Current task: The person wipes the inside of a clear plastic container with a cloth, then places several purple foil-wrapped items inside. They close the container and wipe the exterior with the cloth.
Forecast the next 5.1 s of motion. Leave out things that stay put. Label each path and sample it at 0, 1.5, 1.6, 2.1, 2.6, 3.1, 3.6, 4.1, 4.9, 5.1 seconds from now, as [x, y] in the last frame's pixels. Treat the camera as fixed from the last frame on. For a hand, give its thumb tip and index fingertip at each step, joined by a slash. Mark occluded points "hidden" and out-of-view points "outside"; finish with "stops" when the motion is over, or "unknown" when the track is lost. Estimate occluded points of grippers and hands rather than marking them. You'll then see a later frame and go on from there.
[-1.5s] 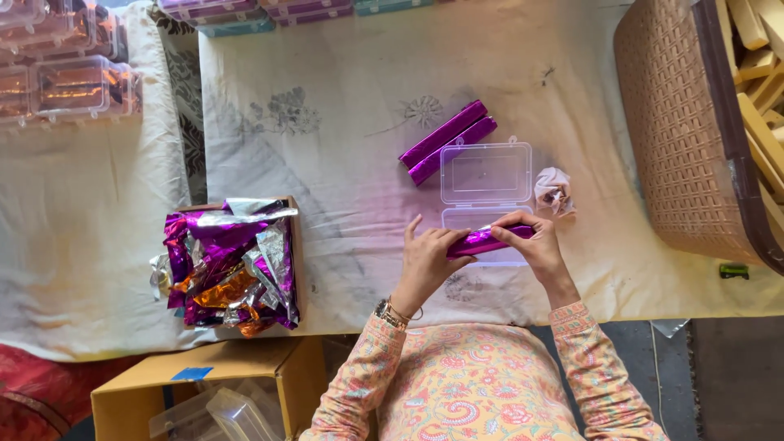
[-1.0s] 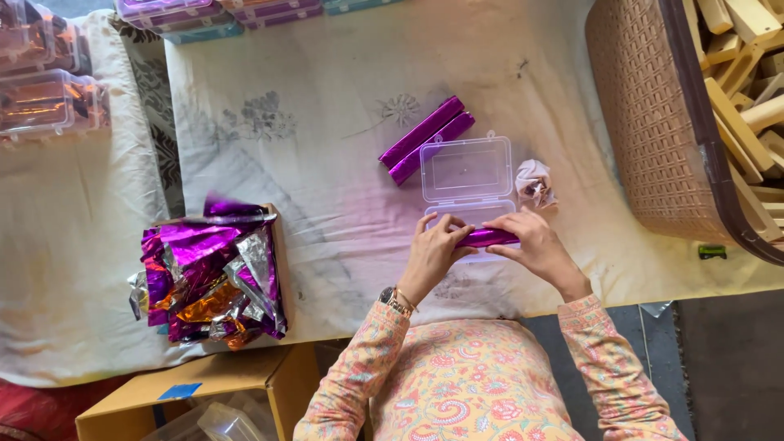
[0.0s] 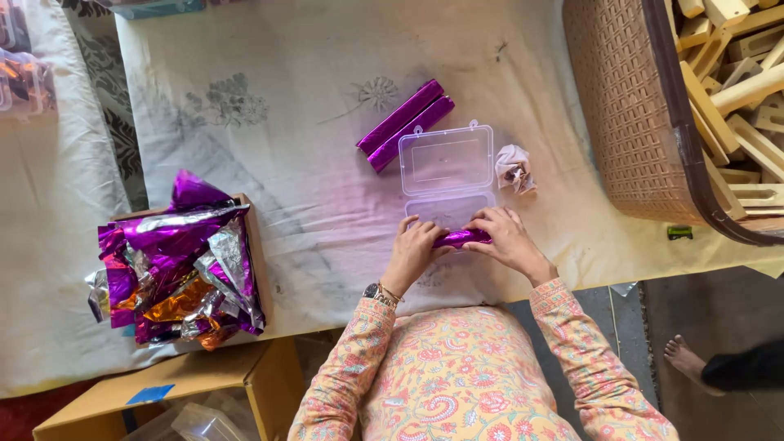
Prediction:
clear plastic hinged container: [448, 191] [448, 191] [448, 191] [448, 191] [449, 184] [448, 195] [453, 211] [452, 208] [460, 211] [462, 210]
purple foil-wrapped bar: [399, 116] [399, 116] [399, 116] [399, 116] [399, 116] [399, 116] [399, 116] [420, 112] [406, 117] [405, 118]
left hand: [451, 248]/[445, 230] [436, 245]/[427, 223] [436, 243]/[428, 220] [437, 242]/[425, 216] [398, 191]/[387, 176] [382, 188]/[393, 182] [400, 161]/[394, 149] [406, 150]/[406, 134] [407, 155]/[410, 145] [414, 164]/[405, 141]
right hand: [466, 249]/[469, 228] [469, 236]/[463, 215] [469, 236]/[463, 214] [466, 239]/[465, 211] [486, 185]/[493, 158] [483, 187]/[483, 168] [485, 186]/[484, 177] [487, 183]/[485, 167] [499, 176]/[493, 166] [498, 175]/[494, 166]

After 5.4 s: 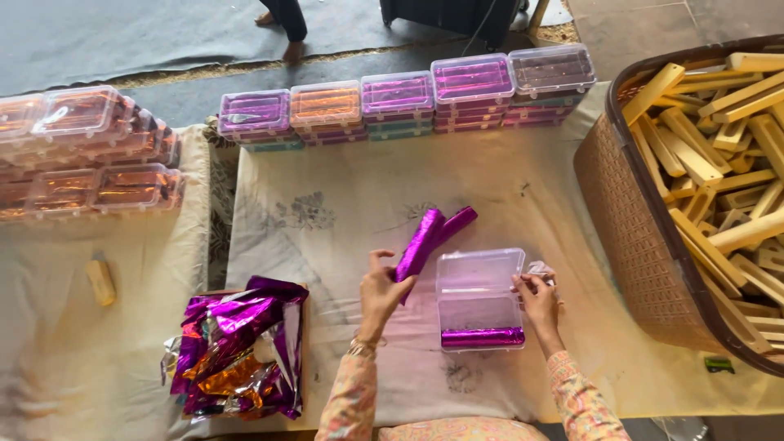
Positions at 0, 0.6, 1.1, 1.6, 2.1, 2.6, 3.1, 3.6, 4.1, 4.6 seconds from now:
clear plastic hinged container: [481, 300] [466, 284] stops
purple foil-wrapped bar: [416, 249] [445, 286] [464, 316] [464, 320] [470, 318] [463, 318] [469, 313] [470, 317] [464, 317] [462, 316]
left hand: [414, 277]/[388, 254] [432, 306]/[414, 282] [439, 323]/[436, 302] [457, 324]/[463, 302] [452, 326]/[465, 305] [451, 316]/[452, 305] [458, 325]/[453, 301] [454, 315]/[452, 305] [451, 312]/[446, 306] [416, 316]/[415, 310]
right hand: [515, 278]/[516, 277] [474, 322]/[495, 271] [482, 321]/[462, 299] [483, 319]/[469, 302] [481, 325]/[472, 305] [477, 332]/[471, 304] [479, 325]/[472, 299] [476, 318]/[476, 309] stops

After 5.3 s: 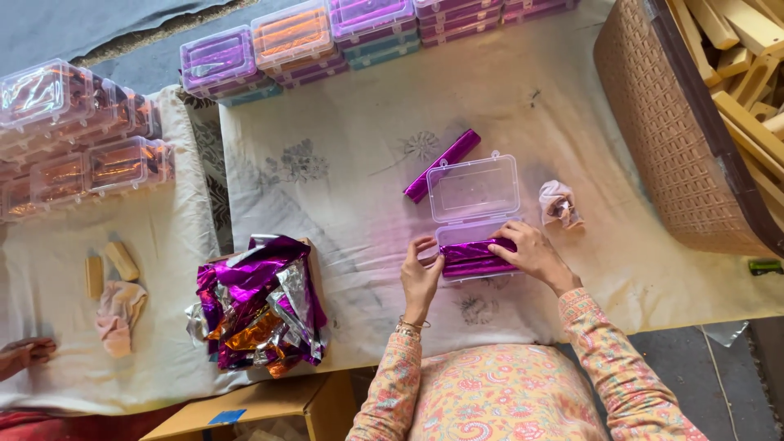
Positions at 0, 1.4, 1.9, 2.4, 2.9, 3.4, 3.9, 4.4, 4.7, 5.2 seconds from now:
purple foil-wrapped bar: [442, 165] [442, 169] [423, 180] [435, 234] [449, 232] [472, 223] [466, 245] [468, 241] stops
left hand: [442, 255]/[429, 238] [425, 204]/[406, 168] [416, 213]/[390, 193] [434, 268]/[416, 254] [446, 262]/[450, 251] [425, 243]/[414, 221] [447, 248]/[447, 235] [447, 242]/[449, 235] [446, 242]/[445, 234] [443, 240]/[432, 231]
right hand: [492, 247]/[493, 238] [508, 249]/[511, 229] [528, 248]/[528, 233] [456, 252]/[451, 232] [470, 243]/[462, 242] [489, 232]/[485, 226] [486, 244]/[482, 236] [486, 236]/[484, 231] [480, 235]/[482, 229] [484, 228]/[491, 218]

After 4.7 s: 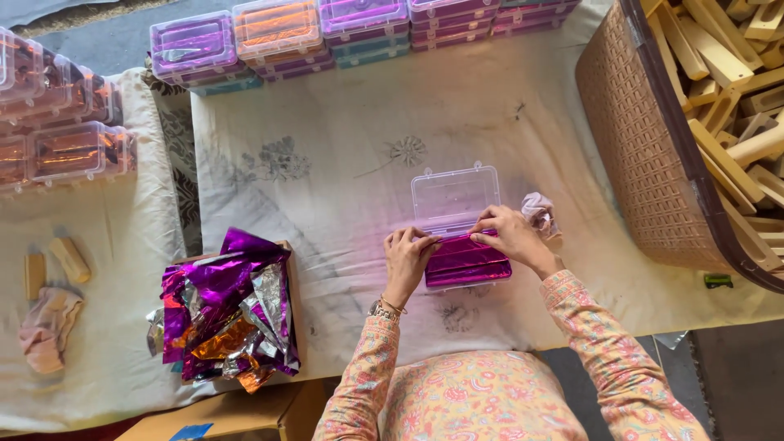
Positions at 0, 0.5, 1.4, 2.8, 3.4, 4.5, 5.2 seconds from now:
clear plastic hinged container: [462, 228] [462, 228] [466, 224] [471, 250] [469, 251] [459, 253] [443, 216]
purple foil-wrapped bar: [463, 245] [464, 244] [468, 238] [437, 202] stops
left hand: [439, 245]/[438, 236] [433, 242]/[422, 232] [423, 240]/[418, 239] [420, 240]/[419, 230] [428, 241]/[418, 229] [421, 245]/[414, 236] [416, 223]/[401, 203]
right hand: [473, 238]/[474, 232] [477, 231]/[484, 221] [506, 228]/[507, 214] [509, 232]/[507, 226] [514, 235]/[504, 221] [496, 244]/[492, 225] [466, 201]/[471, 184]

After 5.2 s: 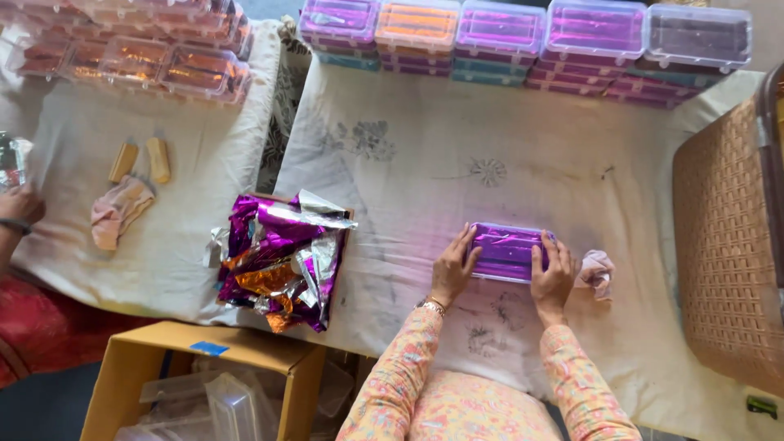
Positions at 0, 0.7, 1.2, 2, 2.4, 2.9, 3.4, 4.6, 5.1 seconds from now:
small pale pink cloth: [595, 273] [596, 263] [503, 261] [487, 265] [502, 242] [513, 245] [530, 235] [496, 253] [485, 259]
left hand: [481, 249]/[473, 226] [493, 279]/[470, 236] stops
right hand: [535, 247]/[545, 232] [596, 270]/[598, 259] [498, 279]/[499, 255] [487, 284]/[480, 263] [505, 257]/[496, 238] [522, 265]/[509, 243] [535, 251]/[526, 232] [496, 275]/[490, 257] [492, 282]/[478, 261]

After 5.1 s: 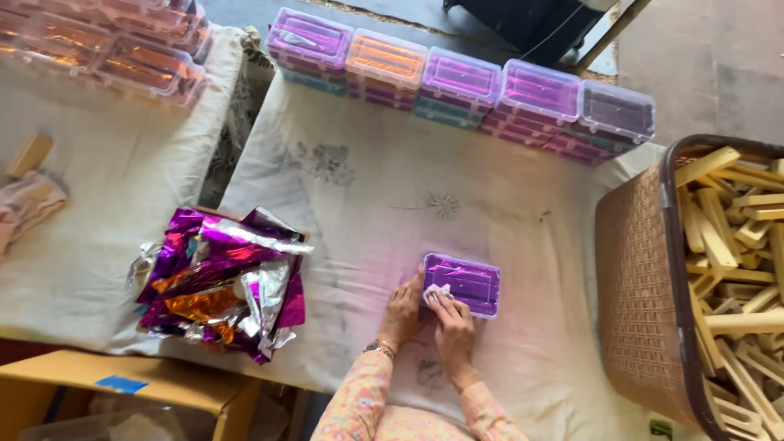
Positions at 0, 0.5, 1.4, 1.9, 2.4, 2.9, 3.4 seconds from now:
clear plastic hinged container: [461, 285] [463, 289] [466, 294] stops
small pale pink cloth: [436, 294] [438, 286] [439, 277] [461, 281] [451, 285] [450, 298] [456, 279]
left hand: [436, 311]/[418, 270] [436, 314]/[421, 273] [439, 317]/[425, 277] [444, 324]/[425, 280] [441, 323]/[427, 283] [438, 320]/[427, 281] [448, 326]/[427, 282]
right hand: [442, 317]/[431, 297] [439, 304]/[431, 287] [446, 294]/[434, 274] [445, 297]/[447, 282] [438, 296]/[441, 291] [442, 307]/[445, 293] [447, 290]/[444, 273]

